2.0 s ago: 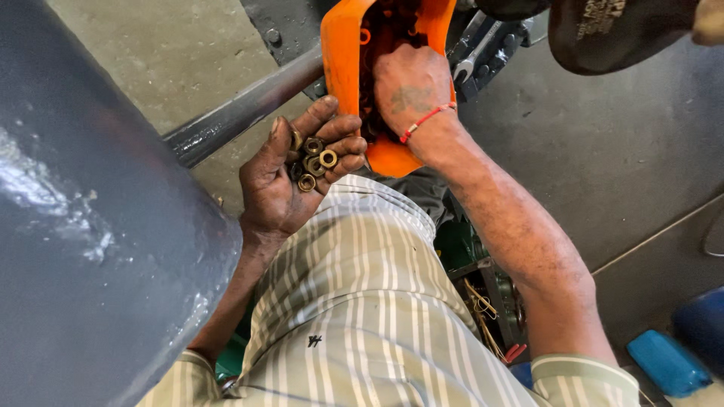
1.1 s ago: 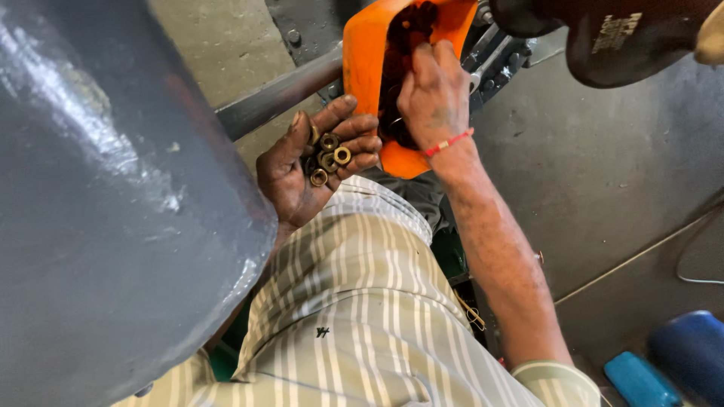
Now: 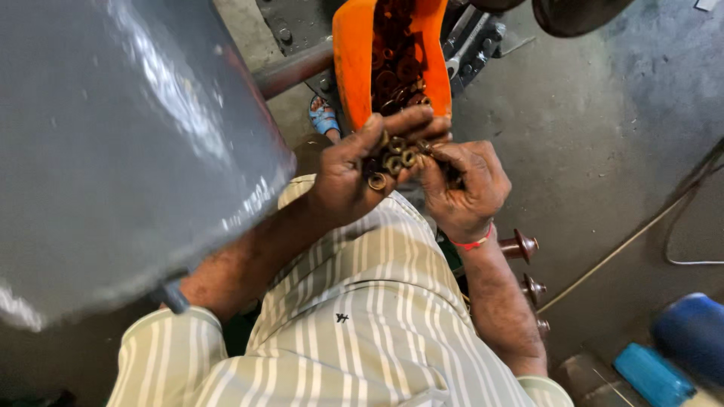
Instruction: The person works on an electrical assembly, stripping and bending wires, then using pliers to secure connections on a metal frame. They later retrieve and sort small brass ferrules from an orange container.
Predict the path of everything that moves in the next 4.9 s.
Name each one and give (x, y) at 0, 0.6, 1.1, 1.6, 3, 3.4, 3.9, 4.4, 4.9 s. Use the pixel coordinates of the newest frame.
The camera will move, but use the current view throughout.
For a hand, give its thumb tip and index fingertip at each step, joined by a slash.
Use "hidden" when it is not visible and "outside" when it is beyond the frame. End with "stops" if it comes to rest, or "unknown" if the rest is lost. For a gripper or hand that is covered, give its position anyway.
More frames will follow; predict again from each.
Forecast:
handful of brass ferrules: (391, 159) (425, 290) (411, 328) (346, 336) (209, 296) (286, 332) (330, 392) outside outside
left hand: (368, 116)/(426, 111) (407, 251)/(455, 262) (417, 290)/(454, 310) (351, 298)/(386, 322) (167, 260)/(231, 246) (277, 293)/(326, 306) (348, 366)/(376, 377) outside (387, 406)/(409, 402)
right hand: (422, 156)/(439, 149) (433, 308)/(470, 286) (422, 337)/(448, 329) (359, 348)/(386, 344) (314, 142)/(321, 131) (312, 334)/(341, 322) outside/(368, 402) outside outside

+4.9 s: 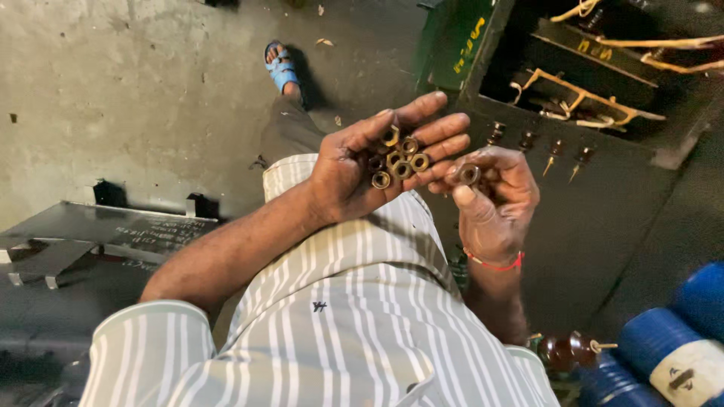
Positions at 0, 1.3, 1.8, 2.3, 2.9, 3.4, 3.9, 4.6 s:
handful of brass ferrules: (397, 158) outside outside outside outside outside outside outside
small brass ferrule: (468, 174) outside outside outside outside outside hidden hidden
left hand: (383, 107)/(441, 96) outside outside outside outside outside outside outside
right hand: (464, 190)/(471, 162) outside outside outside outside outside outside outside

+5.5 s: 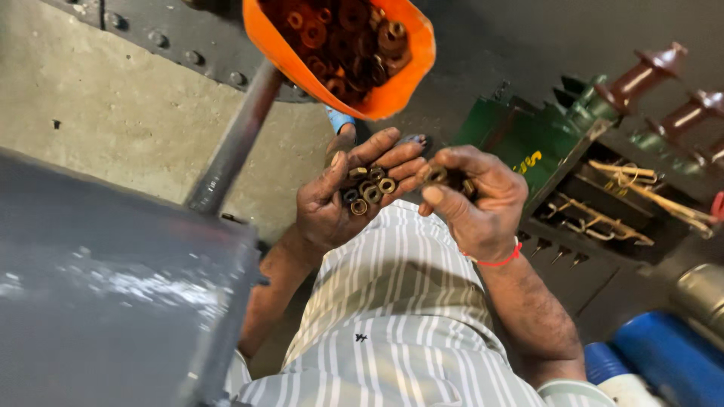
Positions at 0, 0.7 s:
handful of brass ferrules: (366, 189) (474, 338)
small brass ferrule: (437, 175) (514, 348)
left hand: (335, 153)/(364, 131) (472, 311)/(508, 303)
right hand: (434, 192)/(445, 158) (508, 346)/(520, 346)

